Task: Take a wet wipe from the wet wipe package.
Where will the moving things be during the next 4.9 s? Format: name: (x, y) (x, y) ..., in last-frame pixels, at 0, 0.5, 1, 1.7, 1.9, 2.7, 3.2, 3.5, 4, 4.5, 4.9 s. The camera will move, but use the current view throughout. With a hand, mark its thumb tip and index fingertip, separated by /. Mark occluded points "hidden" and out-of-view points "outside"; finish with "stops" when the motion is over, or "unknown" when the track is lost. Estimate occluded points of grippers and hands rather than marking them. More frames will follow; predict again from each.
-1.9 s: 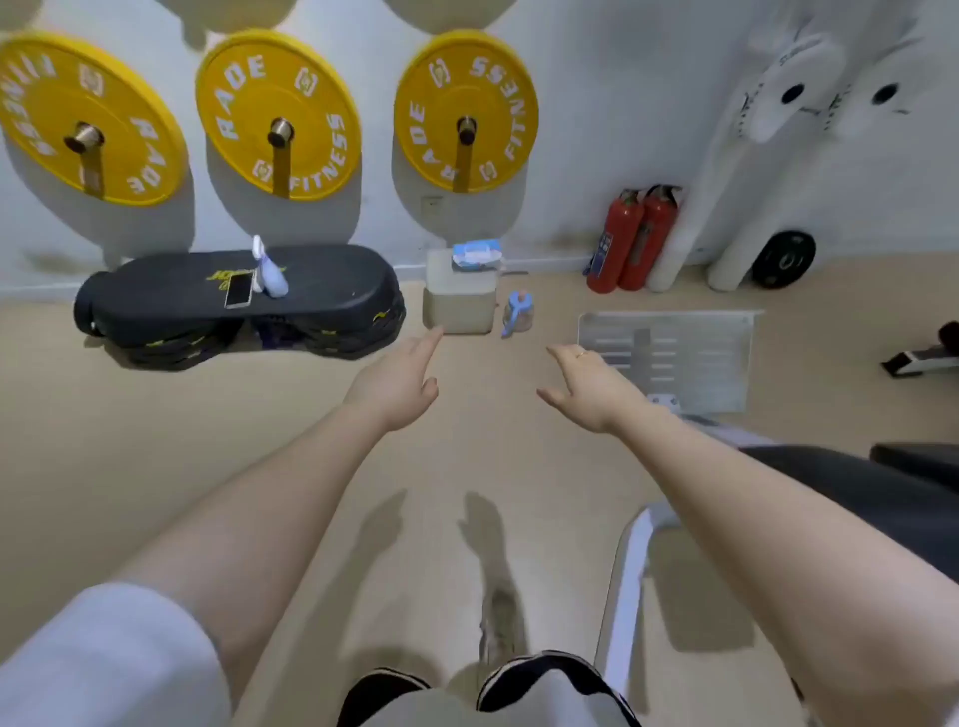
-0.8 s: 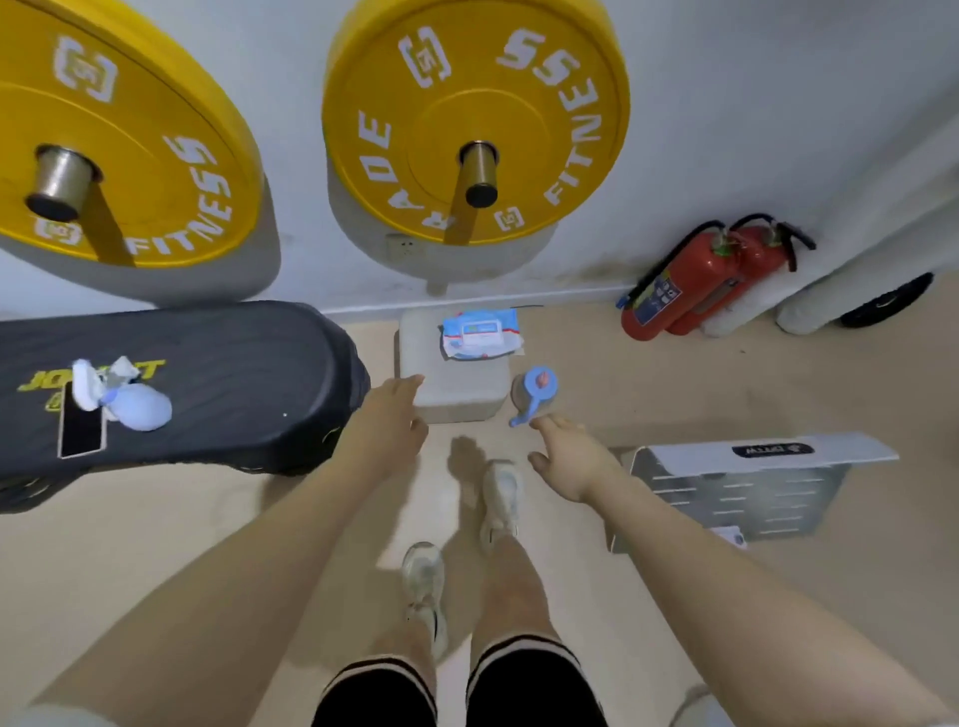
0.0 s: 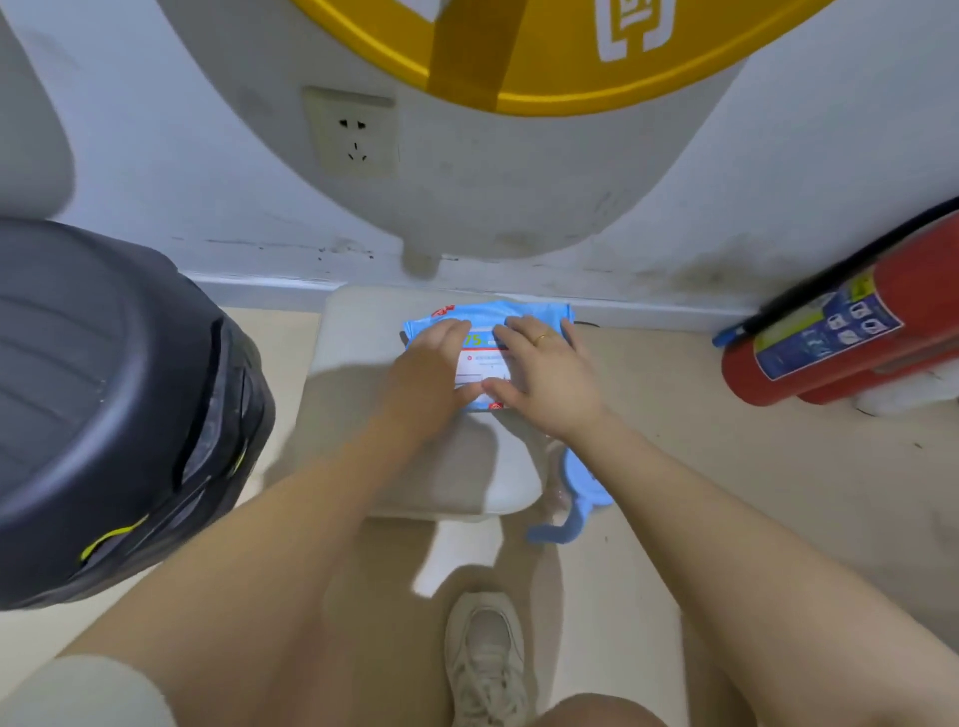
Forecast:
blue and white wet wipe package: (485, 351) (482, 363) (484, 363) (469, 387) stops
white wet wipe: hidden (480, 355) (497, 336) (513, 327) (496, 330) (477, 354) (467, 385) (490, 378) (484, 377) (490, 402) (474, 391)
left hand: (485, 380)/(462, 321) (474, 386)/(459, 316) (479, 397)/(460, 340) (486, 315)/(498, 326) (479, 320)/(485, 334) (458, 337)/(471, 344) (458, 362)/(466, 372) (466, 352)/(461, 349) (472, 346)/(487, 353) (476, 374)/(477, 363) (431, 352)/(432, 357)
right hand: (489, 374)/(497, 327) (530, 277)/(543, 279) (515, 327)/(511, 327) (543, 375)/(541, 354) (527, 331)/(525, 302) (468, 353)/(465, 354) (490, 368)/(488, 377) (513, 360)/(511, 367) (489, 346)/(483, 338) (513, 364)/(495, 352) (508, 401)/(496, 380)

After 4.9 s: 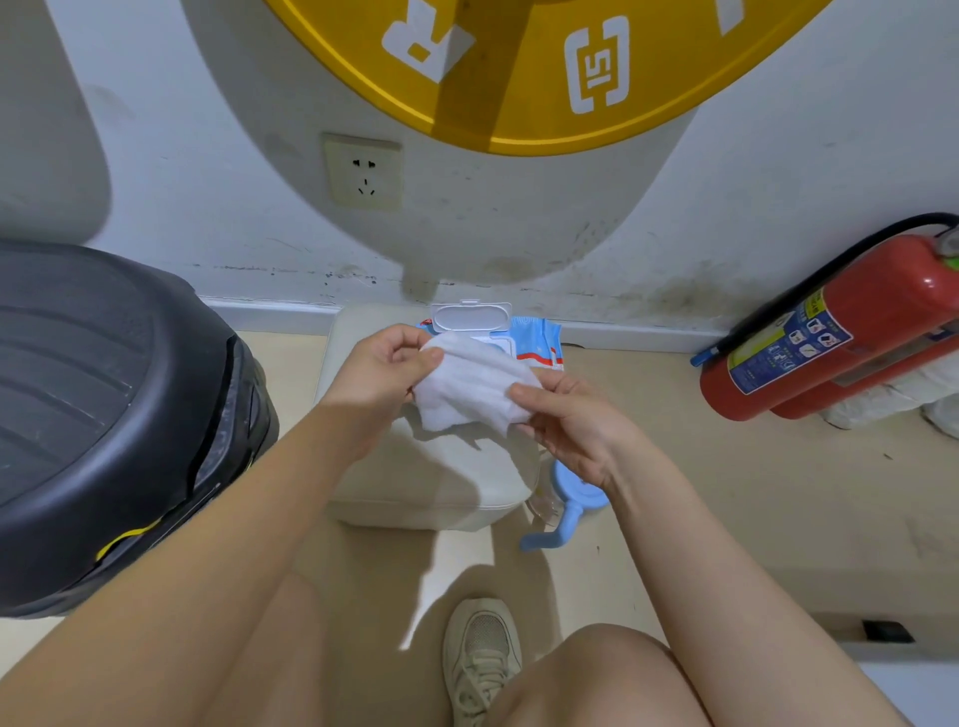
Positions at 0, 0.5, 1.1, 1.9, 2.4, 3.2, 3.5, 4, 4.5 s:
blue and white wet wipe package: (491, 345) (491, 345) (491, 345) (481, 358) (475, 359) (460, 376) (465, 389) (495, 369) (494, 343)
white wet wipe: (474, 385) (500, 386) (477, 356) (473, 374) (507, 372) (479, 412) (473, 384) (532, 371) (484, 366)
left hand: (436, 352)/(438, 354) (487, 372)/(479, 372) (389, 353)/(391, 349) (413, 356)/(415, 342) (486, 373)/(478, 351) (431, 387)/(450, 373) (406, 375)/(442, 342) (465, 321)/(460, 324) (447, 299)/(451, 303)
right hand: (504, 392)/(493, 374) (496, 370)/(497, 370) (561, 359)/(556, 344) (518, 362)/(538, 372) (509, 373)/(497, 352) (456, 413)/(479, 401) (489, 392)/(489, 397) (550, 356)/(564, 344) (497, 381)/(469, 350)

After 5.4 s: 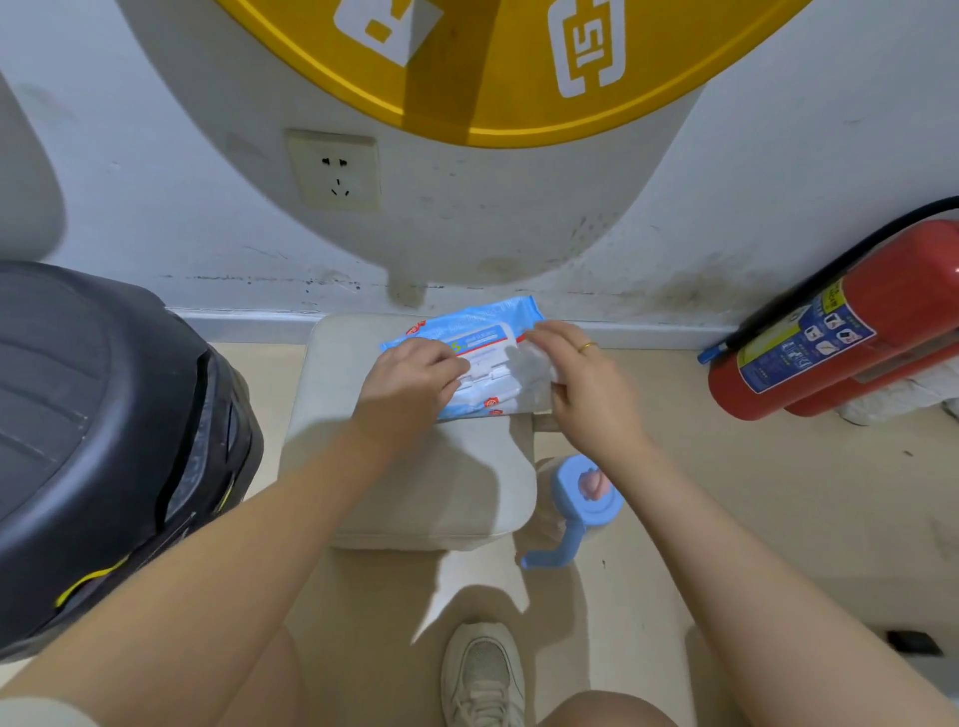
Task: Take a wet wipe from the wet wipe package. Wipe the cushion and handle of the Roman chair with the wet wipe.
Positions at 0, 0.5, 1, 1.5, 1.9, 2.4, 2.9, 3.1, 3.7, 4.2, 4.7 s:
blue and white wet wipe package: (474, 361) (478, 352) (501, 408) stops
white wet wipe: (535, 378) (546, 355) (562, 321) hidden hidden hidden hidden hidden hidden hidden hidden
left hand: (450, 383)/(447, 391) (450, 393)/(455, 395) (512, 249)/(524, 260) unknown
right hand: (553, 377)/(522, 335) (524, 390)/(489, 358) (594, 272)/(552, 278) unknown

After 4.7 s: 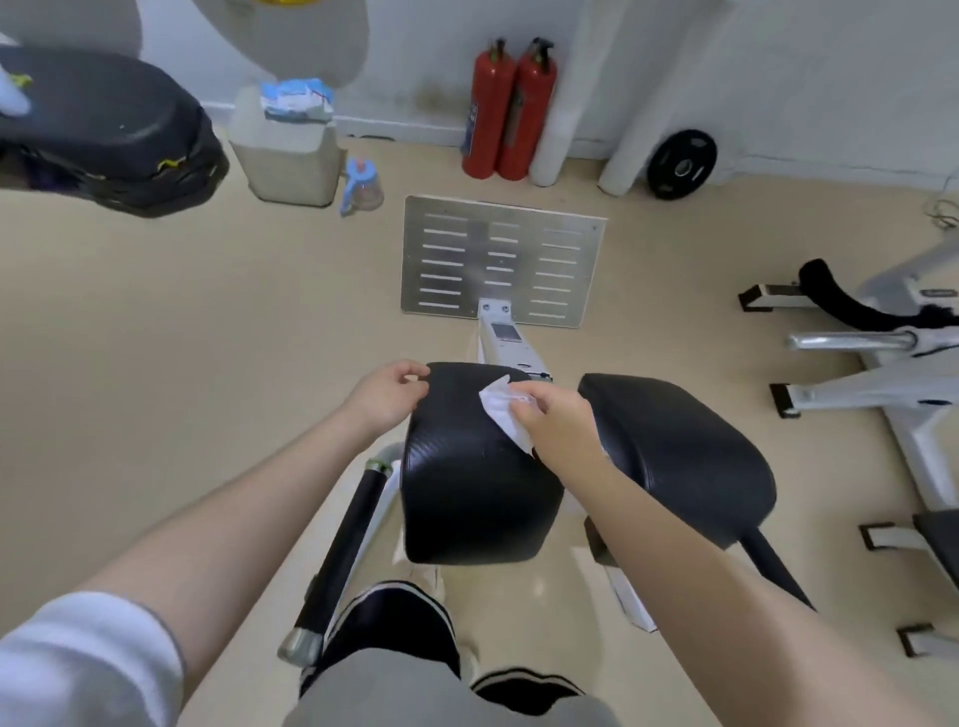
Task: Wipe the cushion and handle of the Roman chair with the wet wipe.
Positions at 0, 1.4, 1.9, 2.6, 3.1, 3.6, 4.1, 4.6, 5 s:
white wet wipe: (506, 409) (427, 369) (510, 367) (508, 365) (498, 386) (478, 410) (457, 387) (440, 364) (430, 379)
left hand: (426, 386)/(431, 376) (439, 393)/(416, 396) (438, 406)/(441, 396) (437, 402)/(436, 392) (441, 402)/(437, 390) (440, 394)/(437, 382) (404, 383)/(419, 390) (396, 377)/(422, 386) (378, 374)/(420, 394)
right hand: (524, 400)/(508, 399) (452, 373)/(424, 376) (537, 369)/(502, 369) (529, 371)/(507, 370) (512, 389)/(487, 391) (482, 414)/(452, 403) (446, 398)/(435, 367) (429, 384)/(418, 367) (432, 403)/(415, 396)

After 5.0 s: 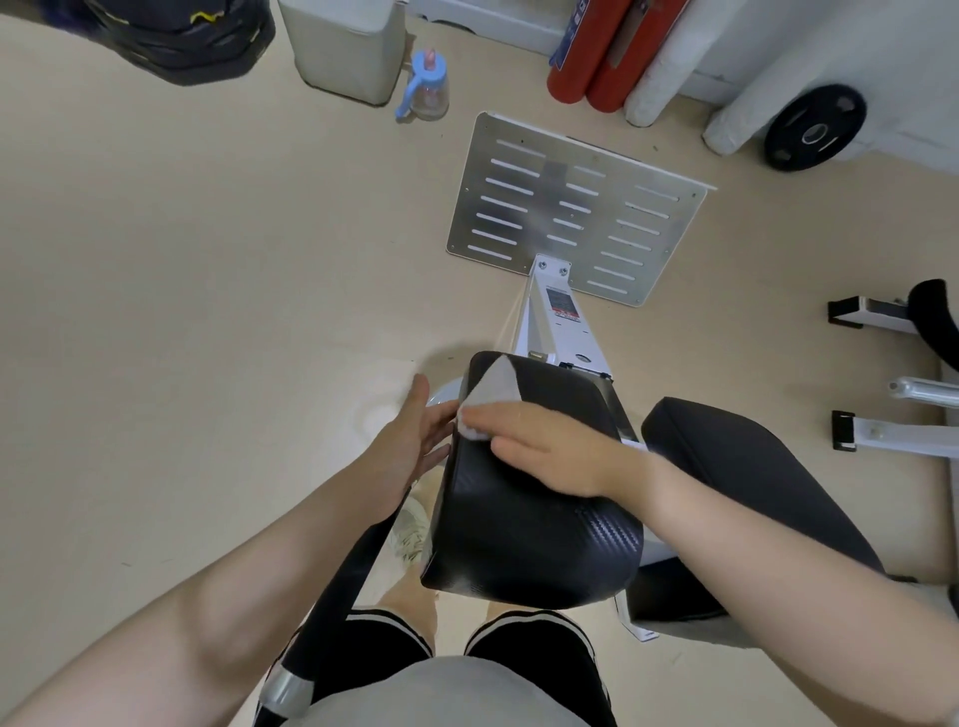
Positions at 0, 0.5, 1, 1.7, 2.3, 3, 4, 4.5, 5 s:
white wet wipe: (490, 399) (488, 369) (500, 408) (557, 463) (568, 502) (481, 496) (596, 543) (528, 513) (508, 571)
left hand: (423, 377)/(469, 402) (422, 381)/(467, 400) (433, 385)/(477, 401) (476, 494)/(449, 454) (481, 493)/(455, 454) (375, 489)/(451, 503) (401, 513)/(449, 486) (397, 566)/(451, 520) (417, 606)/(451, 555)
right hand: (489, 435)/(465, 414) (490, 381)/(472, 365) (485, 441)/(470, 405) (548, 498)/(537, 487) (523, 556)/(542, 476) (431, 557)/(450, 492) (531, 566)/(578, 525) (494, 568)/(503, 510) (516, 603)/(496, 576)

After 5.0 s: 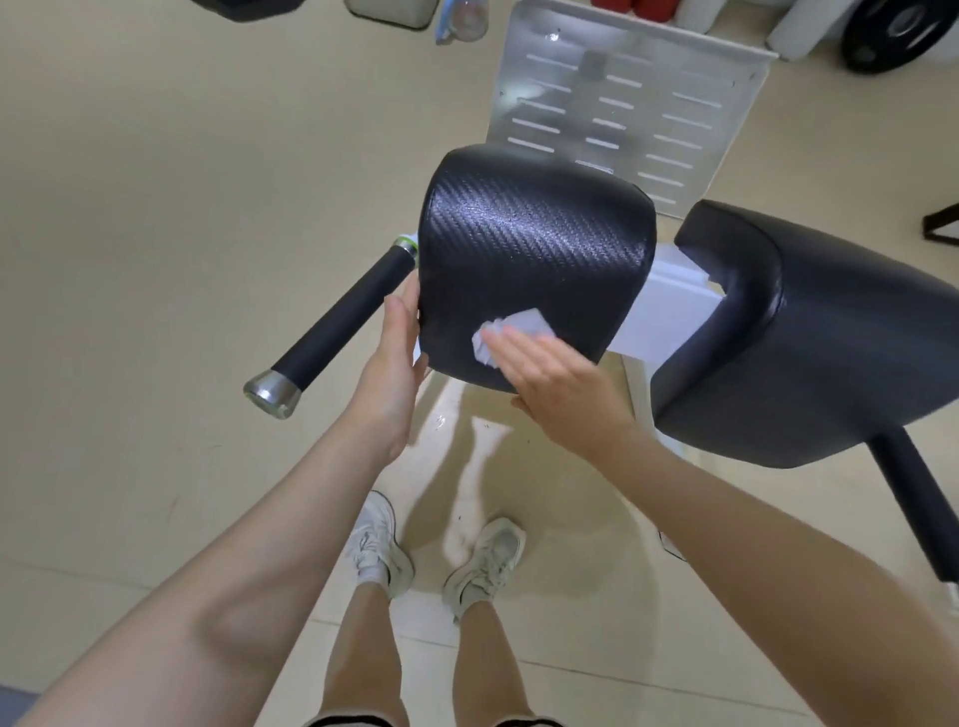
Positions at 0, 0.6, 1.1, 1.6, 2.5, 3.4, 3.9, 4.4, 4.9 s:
white wet wipe: (509, 336) (541, 375) (581, 230) (439, 171) (445, 180) (535, 160) (599, 190) (618, 189) (635, 196)
left hand: (396, 287)/(437, 256) (417, 290)/(434, 260) (425, 278)/(458, 255) (354, 189)/(374, 173) (457, 166)/(445, 173) (487, 139)/(495, 140) (495, 139)/(497, 167) (489, 143)/(481, 172) (490, 149)/(502, 157)
right hand: (521, 381)/(495, 330) (549, 404)/(535, 364) (551, 294)/(560, 228) (416, 224)/(413, 176) (435, 138)/(444, 186) (508, 136)/(531, 164) (593, 164)/(590, 196) (620, 182)/(607, 190) (619, 173)/(598, 184)

